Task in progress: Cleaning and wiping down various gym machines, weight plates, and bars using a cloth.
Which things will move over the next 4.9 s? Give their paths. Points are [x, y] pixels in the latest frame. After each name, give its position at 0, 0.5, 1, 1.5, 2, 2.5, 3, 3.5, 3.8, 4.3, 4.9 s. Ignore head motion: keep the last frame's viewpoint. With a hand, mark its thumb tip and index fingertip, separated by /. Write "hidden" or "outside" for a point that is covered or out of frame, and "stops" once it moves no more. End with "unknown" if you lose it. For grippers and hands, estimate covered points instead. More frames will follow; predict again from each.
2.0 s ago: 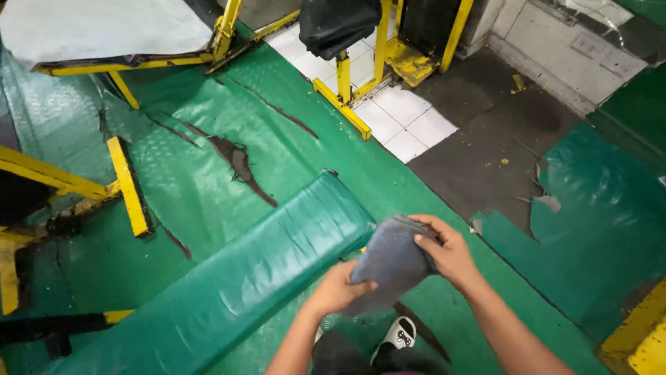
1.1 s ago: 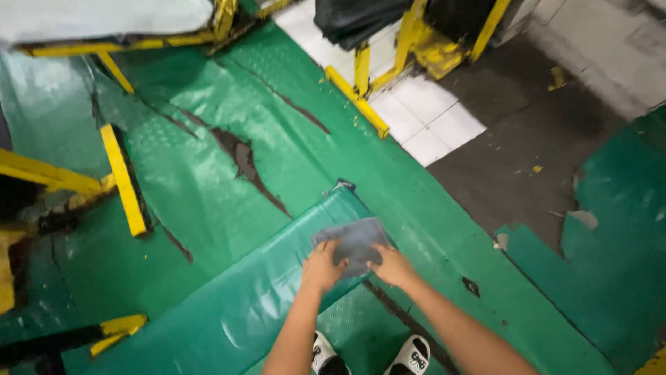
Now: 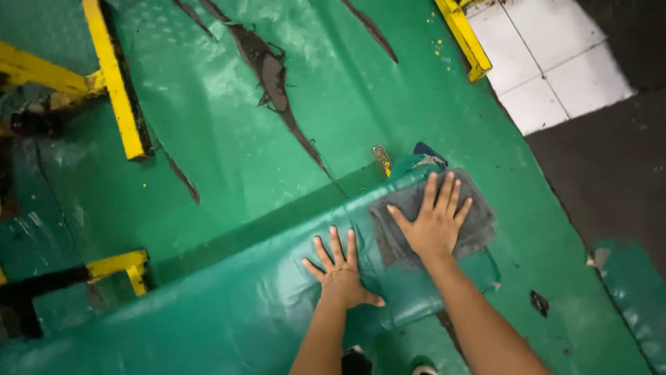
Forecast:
grey cleaning cloth: [432, 219] [412, 270] [226, 335] [106, 364] [160, 341] [73, 348] [245, 271] [71, 344] [144, 350] outside outside
left hand: [381, 309]/[347, 231] [377, 302]/[348, 239] [127, 371]/[96, 361] outside/[65, 374] outside/[67, 368] outside/[71, 373] outside/[63, 370] [109, 371]/[86, 366] outside/[62, 372] outside outside
right hand: [391, 208]/[437, 173] [367, 264]/[396, 233] [193, 344]/[202, 305] outside/[70, 348] [141, 335]/[144, 303] [37, 363]/[44, 332] [221, 258]/[237, 244] [44, 364]/[43, 337] [125, 362]/[119, 334] outside unknown

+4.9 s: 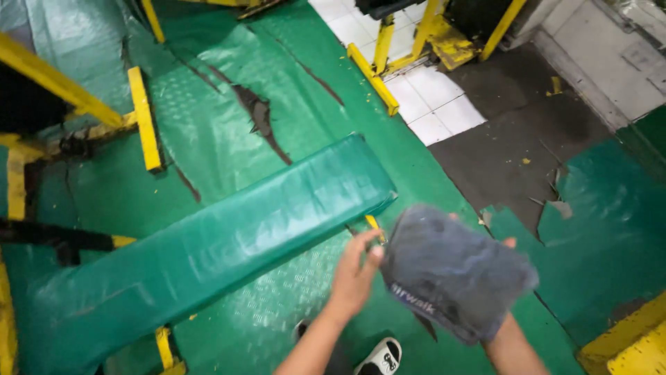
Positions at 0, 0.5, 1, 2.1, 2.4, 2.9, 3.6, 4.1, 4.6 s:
grey cleaning cloth: [458, 271] [488, 154] [473, 56] outside outside outside outside outside outside
left hand: [377, 250]/[375, 230] [446, 112]/[446, 108] [451, 18]/[438, 21] outside outside outside outside outside outside
right hand: [494, 238]/[463, 219] [490, 133]/[469, 129] [518, 43]/[502, 46] outside outside outside outside outside outside

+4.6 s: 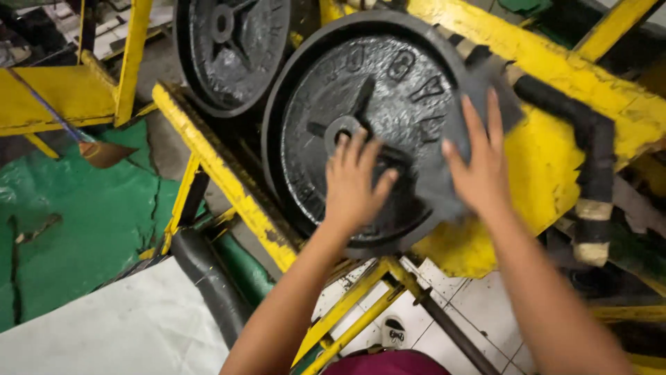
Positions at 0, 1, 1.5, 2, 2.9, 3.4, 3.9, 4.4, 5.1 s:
grey cleaning cloth: [468, 141] [446, 126] [401, 140] [394, 133] [306, 157] [349, 216] [387, 222] [449, 226] [506, 231]
left hand: [394, 175]/[379, 141] [368, 149]/[347, 117] [305, 185]/[293, 163] [294, 179]/[284, 164] [287, 170]/[264, 152] [279, 167]/[264, 157] [322, 214]/[314, 196] [324, 216]/[319, 207] [460, 240]/[461, 208]
right hand: [445, 140]/[473, 95] [421, 128]/[409, 113] [361, 164]/[370, 107] [366, 148]/[373, 113] [284, 178]/[282, 158] [320, 247]/[323, 235] [344, 243]/[355, 222] [446, 228]/[470, 202] [481, 254]/[480, 247]

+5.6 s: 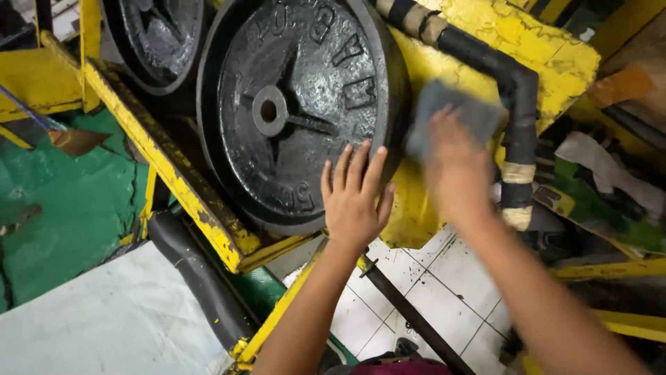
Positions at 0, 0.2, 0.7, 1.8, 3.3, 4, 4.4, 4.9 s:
grey cleaning cloth: [454, 123] [439, 171] [376, 247] [403, 282] [352, 239] [352, 278] [368, 294] [359, 271]
left hand: [390, 183]/[381, 148] [394, 179]/[392, 151] [352, 213]/[344, 186] [387, 318]/[390, 286] [314, 268]/[322, 244] [335, 309]/[335, 280] [338, 339]/[331, 317] [343, 374]/[334, 352]
right hand: [432, 157]/[436, 120] [419, 208]/[411, 175] [372, 258]/[368, 231] [388, 307]/[379, 282] [342, 256]/[338, 232] [360, 299]/[350, 274] [363, 314]/[339, 301] [379, 298]/[344, 284]

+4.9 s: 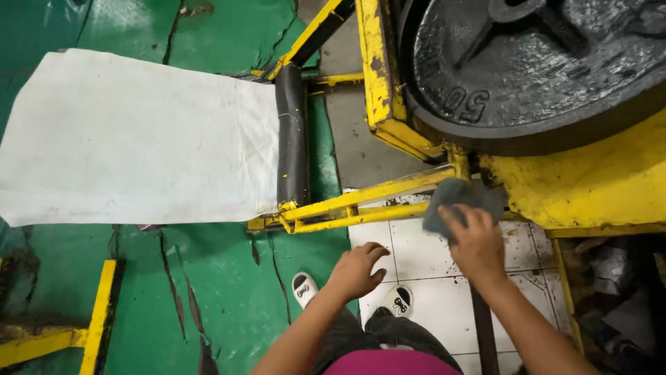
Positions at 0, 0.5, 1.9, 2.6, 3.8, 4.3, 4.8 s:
grey cleaning cloth: [463, 208] [418, 176] [368, 183] [315, 209] [302, 209] [308, 207] [322, 211]
left hand: [383, 273]/[387, 253] [336, 246]/[339, 229] [345, 226]/[335, 200] [286, 215]/[274, 221] [287, 207]/[280, 216] stops
right hand: [461, 243]/[442, 209] [412, 190]/[396, 171] [357, 205]/[346, 181] [308, 218]/[300, 206] [295, 223]/[287, 213] [304, 220]/[296, 211] [321, 227]/[314, 220]

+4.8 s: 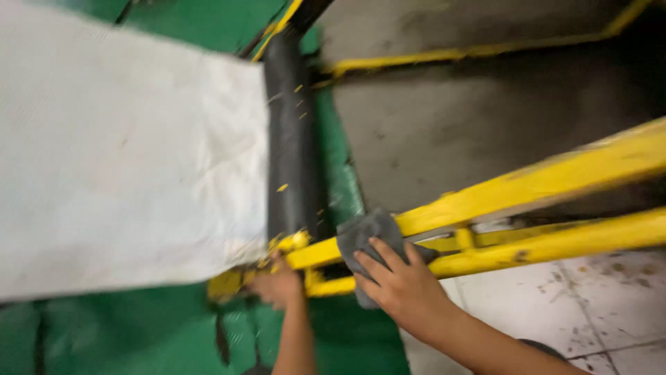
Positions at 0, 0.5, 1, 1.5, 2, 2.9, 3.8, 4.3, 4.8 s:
grey cleaning cloth: [377, 253] outside outside outside outside [331, 283] outside hidden hidden
left hand: [275, 250]/[260, 275] [609, 226]/[593, 166] [588, 215]/[578, 165] [585, 215]/[578, 168] [573, 210]/[575, 169] [303, 300]/[285, 277] outside/[176, 341] unknown
right hand: [378, 291]/[360, 275] outside outside outside [665, 250]/outside [310, 300]/[302, 283] [345, 294]/[324, 311] unknown

